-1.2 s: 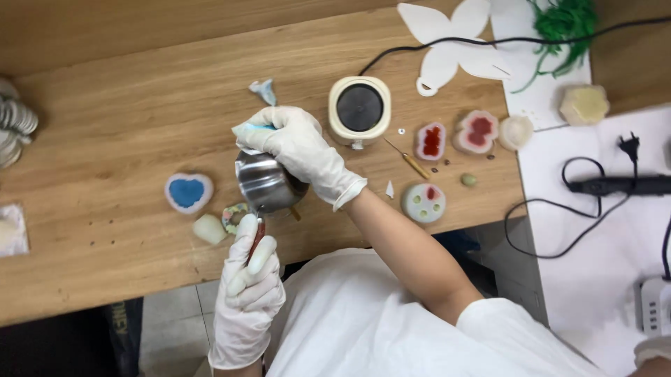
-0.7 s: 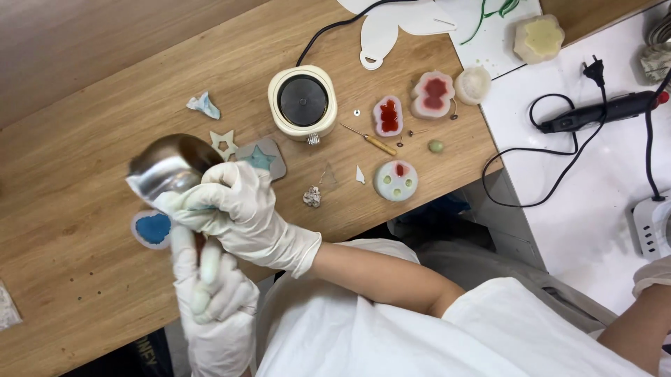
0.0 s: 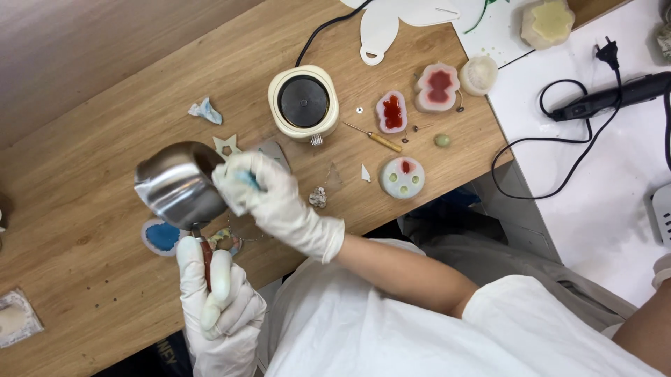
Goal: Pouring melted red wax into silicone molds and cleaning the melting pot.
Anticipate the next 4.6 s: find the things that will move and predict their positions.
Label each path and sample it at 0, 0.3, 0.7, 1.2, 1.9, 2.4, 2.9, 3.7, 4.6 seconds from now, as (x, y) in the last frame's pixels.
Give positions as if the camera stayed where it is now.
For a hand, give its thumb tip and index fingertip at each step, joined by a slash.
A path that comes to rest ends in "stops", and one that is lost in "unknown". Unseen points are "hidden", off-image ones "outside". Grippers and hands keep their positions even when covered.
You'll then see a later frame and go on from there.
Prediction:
steel melting pot with wooden handle: (182, 185) (221, 172) (261, 107) (287, 87) (305, 89) stops
blue-stained white tissue: (239, 186) (258, 132) (316, 193) (339, 202) (339, 202) (348, 179) (343, 190) stops
small white pointed scrap: (365, 174) (365, 174) (365, 174) (353, 172) (394, 155) (428, 140) (411, 166) (403, 169) (401, 170)
left hand: (185, 244)/(209, 295) (214, 240)/(231, 297) (278, 163)/(291, 191) (295, 128)/(304, 154) (304, 186)/(294, 169) (360, 175)/(356, 166) (361, 183)/(359, 176) stops
right hand: (225, 189)/(228, 178) (238, 145)/(237, 135) (313, 192)/(311, 184) (352, 182)/(358, 178) (351, 189)/(352, 181) (427, 138)/(430, 128) (413, 164)/(415, 159) (401, 166)/(409, 167) (397, 168)/(405, 167)

